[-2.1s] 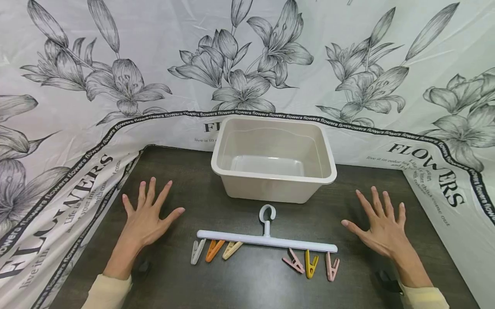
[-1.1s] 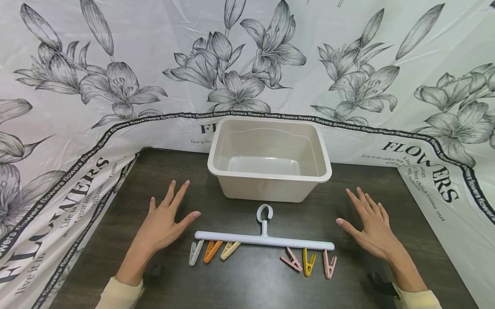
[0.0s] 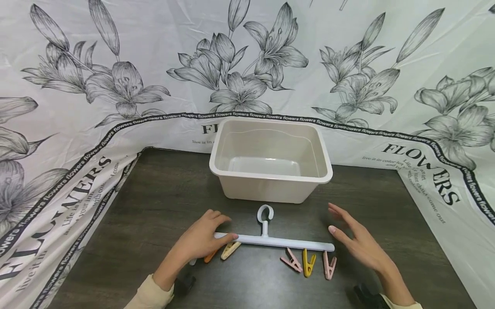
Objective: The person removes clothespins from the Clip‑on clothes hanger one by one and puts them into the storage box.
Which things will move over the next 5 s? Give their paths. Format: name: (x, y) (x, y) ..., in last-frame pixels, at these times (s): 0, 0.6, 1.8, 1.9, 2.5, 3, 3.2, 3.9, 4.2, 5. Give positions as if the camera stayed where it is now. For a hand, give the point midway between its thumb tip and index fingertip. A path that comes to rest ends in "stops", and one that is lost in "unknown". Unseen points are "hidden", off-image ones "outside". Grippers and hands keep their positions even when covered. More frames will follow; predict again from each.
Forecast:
white clip-on clothes hanger: (265, 241) (265, 242) (262, 222) (261, 221) (260, 210) (260, 203) (260, 203) (263, 205) stops
pink clothespin: (329, 267) (329, 267) (337, 219) (338, 216) (333, 204) (339, 196) (339, 196) (341, 193) stops
yellow clothespin: (309, 264) (309, 264) (313, 223) (314, 220) (312, 206) (311, 197) (310, 196) (313, 197) stops
pink clothespin: (292, 262) (292, 262) (296, 236) (294, 235) (282, 225) (279, 218) (279, 218) (283, 220) stops
left hand: (232, 230) (236, 245) (235, 232) (234, 231) (232, 222) (233, 216) (235, 214) (240, 218) stops
right hand: (327, 216) (328, 215) (340, 205) (340, 204) (334, 196) (331, 197) (330, 195) (333, 194) stops

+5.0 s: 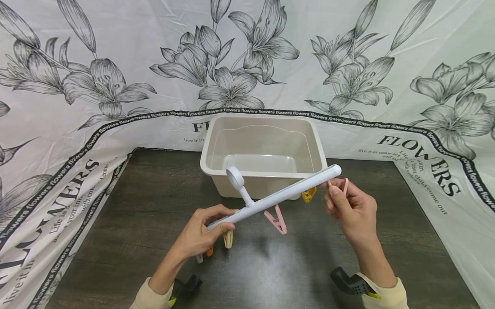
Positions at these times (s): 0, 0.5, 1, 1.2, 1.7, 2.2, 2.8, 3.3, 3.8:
white clip-on clothes hanger: (255, 207) (254, 207) (252, 208) (249, 208) (246, 209) (246, 209) (244, 211) (240, 211) (241, 205)
pink clothespin: (338, 189) (340, 190) (342, 194) (340, 193) (340, 198) (335, 195) (335, 197) (338, 200) (332, 195)
yellow clothespin: (309, 195) (307, 195) (306, 201) (304, 202) (298, 206) (298, 207) (297, 210) (291, 210) (292, 203)
pink clothespin: (278, 221) (275, 219) (273, 221) (270, 218) (265, 220) (266, 220) (264, 224) (258, 222) (259, 216)
left hand: (234, 221) (232, 221) (229, 220) (227, 219) (224, 219) (223, 220) (222, 221) (217, 220) (219, 218)
right hand: (327, 189) (327, 193) (328, 198) (327, 199) (326, 198) (323, 201) (322, 202) (325, 200) (321, 197)

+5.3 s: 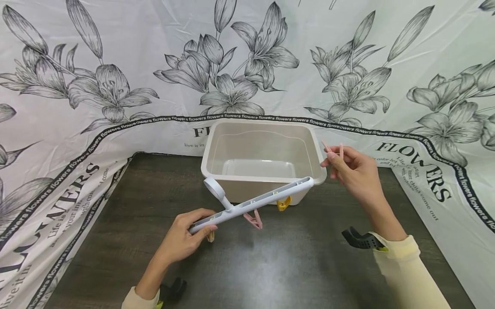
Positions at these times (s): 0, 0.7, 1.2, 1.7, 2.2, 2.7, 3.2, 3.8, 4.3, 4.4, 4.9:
white clip-on clothes hanger: (237, 210) (241, 212) (241, 210) (241, 212) (241, 213) (241, 211) (241, 209) (244, 205) (247, 196) stops
pink clothespin: (335, 154) (321, 143) (311, 139) (301, 141) (293, 171) hidden hidden hidden hidden hidden hidden
yellow clothespin: (284, 204) (288, 207) (288, 204) (288, 207) (289, 208) (289, 207) (289, 204) (292, 201) (297, 193) stops
pink clothespin: (255, 220) (258, 221) (258, 219) (257, 220) (258, 222) (259, 220) (259, 219) (262, 216) (264, 207) stops
left hand: (214, 224) (218, 224) (218, 222) (217, 223) (218, 224) (219, 223) (219, 221) (221, 217) (223, 208) stops
right hand: (327, 153) (313, 143) (306, 140) (297, 142) (297, 145) (308, 142) (319, 153) (328, 170) (326, 174) (324, 176) (300, 191)

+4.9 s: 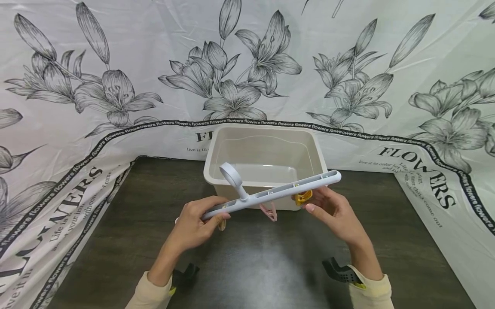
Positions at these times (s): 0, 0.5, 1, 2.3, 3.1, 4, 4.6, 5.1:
white clip-on clothes hanger: (252, 200) (250, 198) (252, 203) (248, 202) (250, 197) (246, 193) stops
yellow clothespin: (303, 197) (304, 197) (311, 199) (309, 196) (323, 185) (320, 186) (335, 173) (334, 159)
pink clothespin: (270, 211) (269, 209) (269, 215) (266, 214) (269, 209) (265, 205) stops
right hand: (303, 195) (292, 202) (302, 206) (299, 203) (312, 192) (312, 191) (326, 175) (326, 165)

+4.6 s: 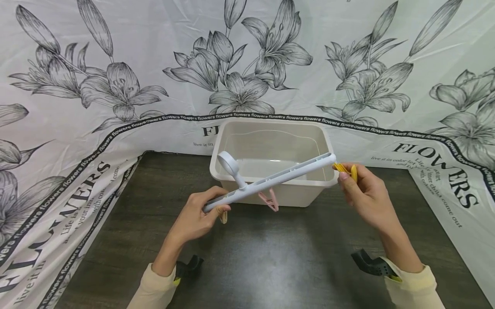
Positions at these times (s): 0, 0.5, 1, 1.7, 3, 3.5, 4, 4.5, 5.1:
yellow clothespin: (346, 172) (346, 157) (339, 147) (324, 137) (263, 172) stops
right hand: (337, 173) (337, 162) (329, 152) (319, 142) (319, 142) (324, 149) (327, 160) (326, 170) (308, 188)

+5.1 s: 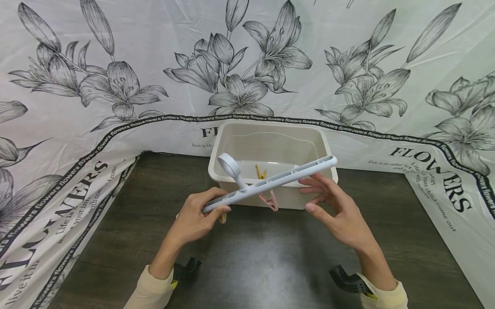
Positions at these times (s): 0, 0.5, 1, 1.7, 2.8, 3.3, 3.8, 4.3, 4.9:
pink clothespin: (270, 202) (273, 201) (274, 202) (279, 198) (285, 199) (281, 201) (284, 201) (296, 193) (295, 193)
right hand: (307, 190) (281, 201) (271, 201) (277, 199) (282, 197) (281, 199) (284, 198) (297, 186) (294, 185)

